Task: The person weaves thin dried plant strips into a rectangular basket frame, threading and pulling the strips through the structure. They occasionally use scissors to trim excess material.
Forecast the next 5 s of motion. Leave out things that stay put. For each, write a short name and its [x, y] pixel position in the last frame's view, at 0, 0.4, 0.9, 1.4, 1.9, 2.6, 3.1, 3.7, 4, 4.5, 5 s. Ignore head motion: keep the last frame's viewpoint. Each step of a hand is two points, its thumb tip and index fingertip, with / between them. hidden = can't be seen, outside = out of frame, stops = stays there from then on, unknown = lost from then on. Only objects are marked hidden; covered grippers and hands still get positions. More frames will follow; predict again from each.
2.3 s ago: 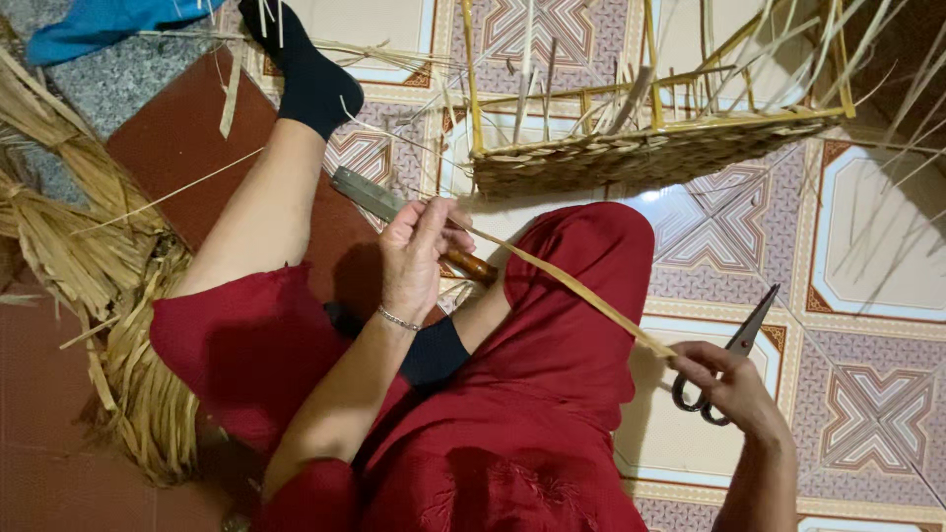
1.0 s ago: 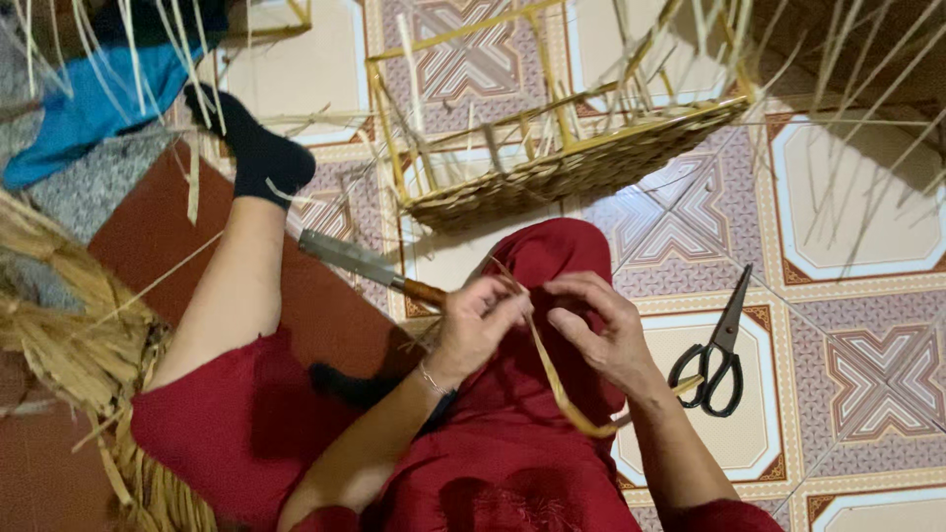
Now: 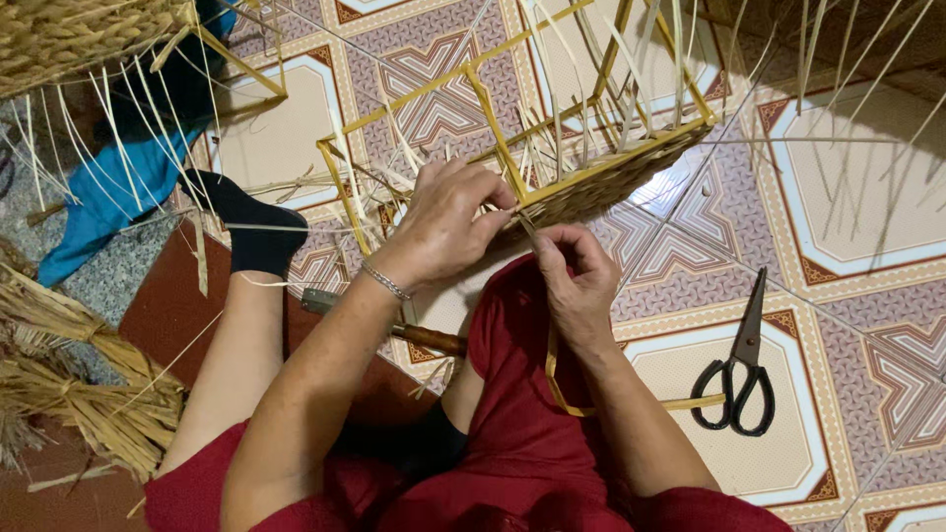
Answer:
flat tan dried plant strip: [551, 362] [539, 355] [545, 349] [553, 341] [596, 333] [723, 310] [769, 307] [559, 358] [445, 309] [386, 224] [425, 195]
left hand: [505, 220]/[503, 210] [504, 202]/[500, 205] [499, 183]/[494, 192] [519, 217]/[531, 205] [519, 207]/[526, 197] [519, 204]/[528, 196] [520, 213]/[537, 196] [518, 204]/[529, 177] [530, 198]/[526, 183] [521, 173]/[521, 154] [539, 183]/[535, 163]
right hand: [543, 242]/[543, 237] [531, 231]/[535, 232] [521, 234]/[540, 218] [535, 227]/[538, 219] [587, 307]/[580, 291] [767, 378]/[773, 332] [924, 352]/[906, 346] [560, 276]/[543, 297] [546, 216]/[555, 208] [545, 207]/[558, 203] [545, 206]/[564, 206]

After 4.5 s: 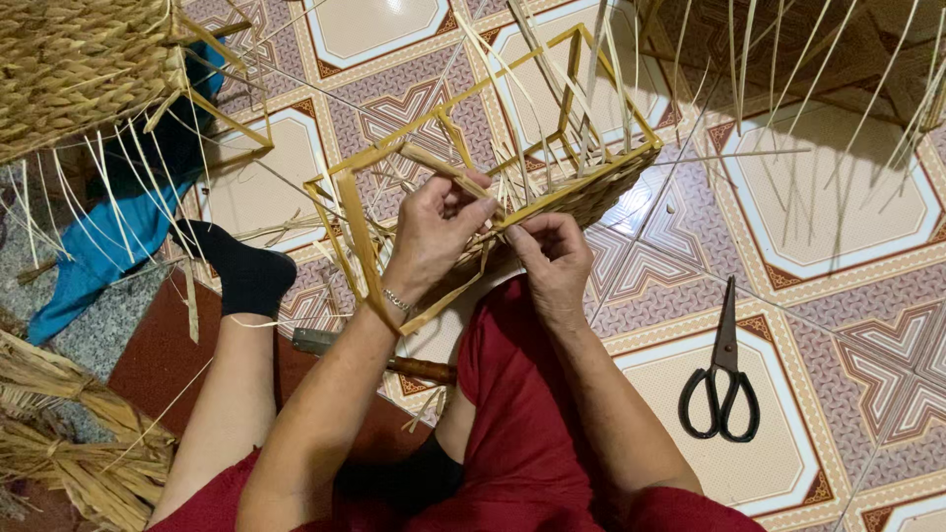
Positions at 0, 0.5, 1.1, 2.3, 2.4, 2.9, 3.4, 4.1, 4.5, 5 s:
flat tan dried plant strip: [367, 259] [403, 229] [427, 237] [477, 207] [526, 230] [590, 284] [578, 279] [589, 283] [576, 276] [608, 355]
partly woven yellow rectangular basket frame: [485, 171] [482, 173] [483, 170] [480, 166] [480, 166] [483, 169] [480, 164] [477, 161] [474, 163] [468, 161]
left hand: [488, 203]/[487, 185] [507, 211]/[502, 192] [516, 209]/[506, 196] [483, 227]/[490, 208] [486, 225]/[487, 215] [478, 224]/[485, 217] [478, 224]/[478, 220] [494, 225]/[494, 214] [491, 223]/[488, 223] [486, 217]/[490, 217]
right hand: [515, 232]/[528, 228] [515, 231]/[533, 230] [517, 229]/[532, 220] [585, 283]/[569, 277] [614, 299]/[597, 295] [645, 340]/[645, 337] [528, 230]/[538, 229] [545, 243]/[556, 252] [530, 280]/[549, 280] [646, 398]/[626, 384]

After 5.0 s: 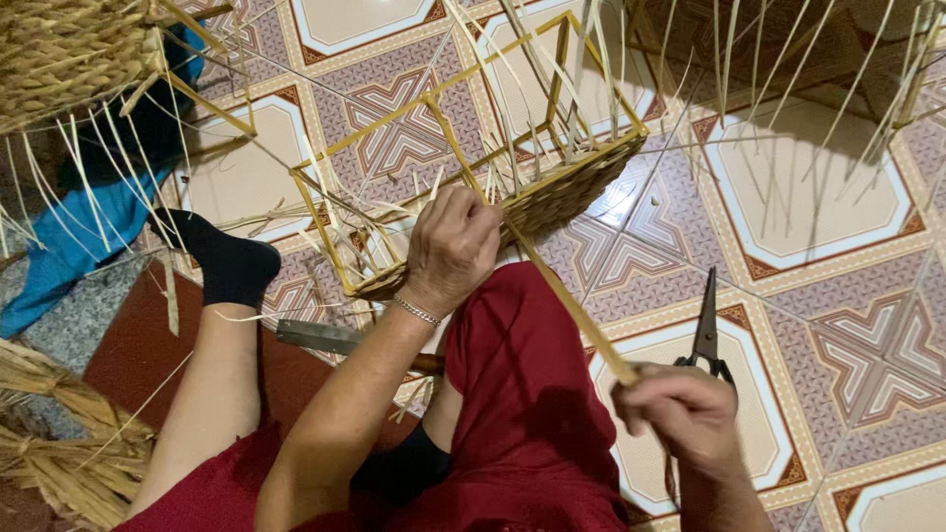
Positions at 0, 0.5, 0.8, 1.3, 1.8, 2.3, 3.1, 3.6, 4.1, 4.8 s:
flat tan dried plant strip: [609, 355] [703, 342] [606, 395] [503, 346] [454, 328] [458, 283] [464, 266] [472, 272] [499, 237] [580, 304]
left hand: [488, 217]/[493, 217] [492, 217]/[489, 218] [498, 222]/[483, 197] [498, 219]/[495, 211] [498, 222]/[499, 204] [502, 195]/[497, 185] [506, 198]/[507, 188] [514, 206]/[511, 198] [497, 212]/[492, 212] [494, 219]/[496, 200]
right hand: [646, 397]/[627, 383] [873, 428]/[859, 416] [622, 351]/[614, 384] [540, 248]/[507, 276] [516, 221]/[529, 215] [513, 222]/[529, 216] [516, 221]/[532, 211] [517, 220]/[527, 210] [541, 263]/[543, 257] [621, 348]/[617, 334]

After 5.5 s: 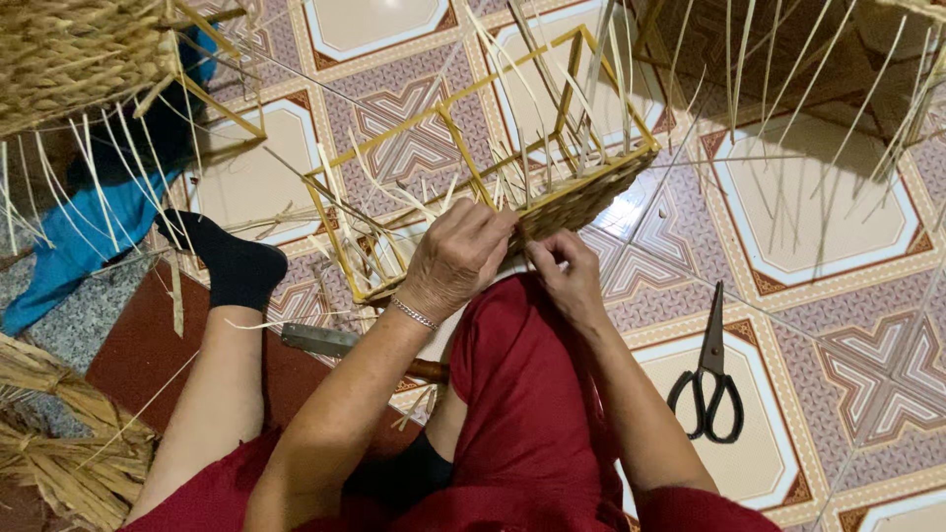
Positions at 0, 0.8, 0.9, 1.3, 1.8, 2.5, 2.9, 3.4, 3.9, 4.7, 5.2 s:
flat tan dried plant strip: [569, 278] [629, 302] [675, 315] [705, 305] [570, 368] [409, 311] [440, 279] [437, 261] [492, 252] [589, 300] [578, 295]
partly woven yellow rectangular basket frame: [483, 168] [483, 170] [483, 167] [473, 179] [467, 192] [469, 193] [472, 191] [470, 186] [473, 189] [470, 183] [466, 180]
left hand: [503, 231]/[509, 213] [514, 240]/[510, 205] [511, 242]/[508, 197] [495, 237]/[495, 228] [488, 244]/[487, 224] [492, 235]/[496, 225] [506, 227]/[508, 219] [504, 225]/[503, 216] [503, 239]/[506, 186] [495, 241]/[499, 221] [499, 241]/[498, 226]
right hand: [533, 244]/[541, 253] [652, 303]/[647, 293] [705, 317]/[696, 314] [851, 378]/[817, 354] [575, 362]/[588, 385] [523, 267]/[511, 246] [527, 265]/[513, 240] [516, 252]/[527, 236] [561, 278]/[569, 286] [618, 335]/[628, 310] [551, 276]/[557, 285]

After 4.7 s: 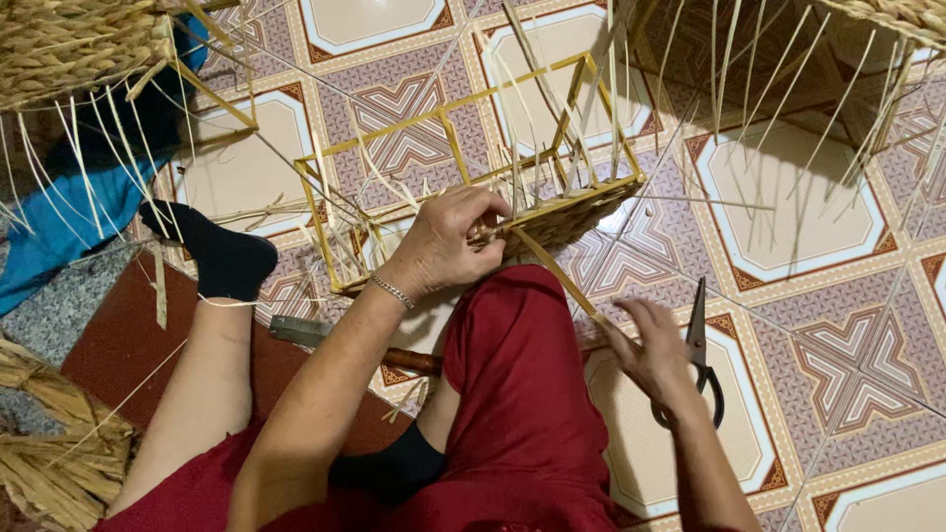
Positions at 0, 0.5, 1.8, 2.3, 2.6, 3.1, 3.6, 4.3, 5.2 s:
flat tan dried plant strip: [579, 299] [571, 291] [533, 314] [431, 263] [462, 253] [547, 225] [461, 263] [616, 295] [588, 288]
left hand: [493, 234]/[498, 214] [498, 235]/[497, 219] [498, 230]/[501, 213] [498, 200]/[496, 188] [511, 212]/[510, 200] [506, 196]/[502, 211] [505, 221]/[511, 215] [489, 240]/[505, 224] [506, 206]/[496, 215]
right hand: [607, 332]/[617, 308] [545, 272]/[551, 281] [545, 333]/[546, 353] [536, 255]/[534, 228] [539, 257]/[531, 229] [528, 253]/[533, 230] [523, 240]/[533, 243] [666, 340]/[688, 347] [551, 264]/[564, 277]

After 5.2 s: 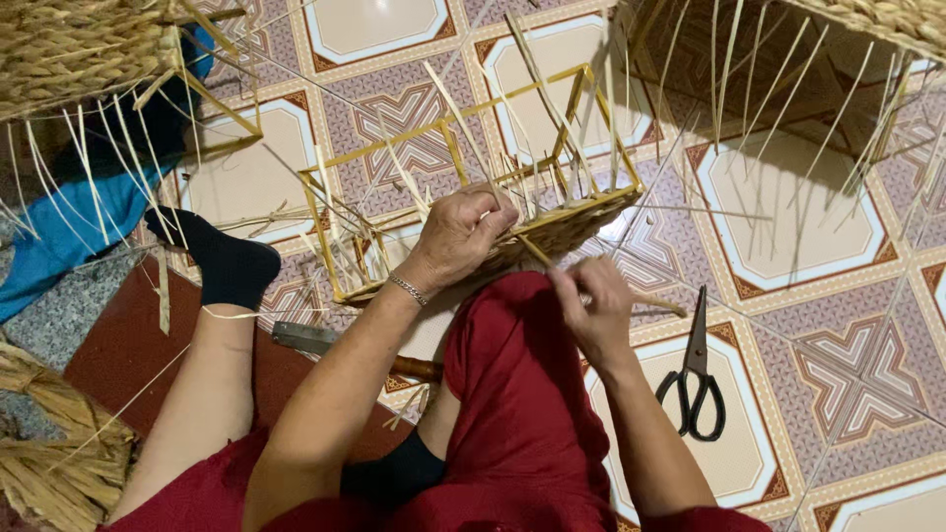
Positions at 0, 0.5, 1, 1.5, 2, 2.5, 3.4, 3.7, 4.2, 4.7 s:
flat tan dried plant strip: [591, 293] [625, 338] [701, 374] [575, 274] [529, 251] [508, 224] [532, 224] [530, 249] [579, 313] [578, 296]
left hand: [510, 211]/[500, 220] [510, 232]/[516, 214] [487, 217]/[520, 205] [500, 207]/[510, 184] [508, 199]/[513, 189] [517, 220]/[510, 198] [528, 231]/[519, 217] [508, 218]/[514, 205] [504, 249]/[525, 212] [514, 249]/[516, 228]
right hand: [555, 269]/[567, 282] [660, 364]/[638, 352] [783, 412]/[748, 402] [594, 277]/[580, 309] [576, 245]/[552, 250] [537, 266]/[534, 241] [527, 247]/[538, 245] [556, 293]/[565, 290] [600, 355]/[609, 342] [563, 278]/[563, 284]

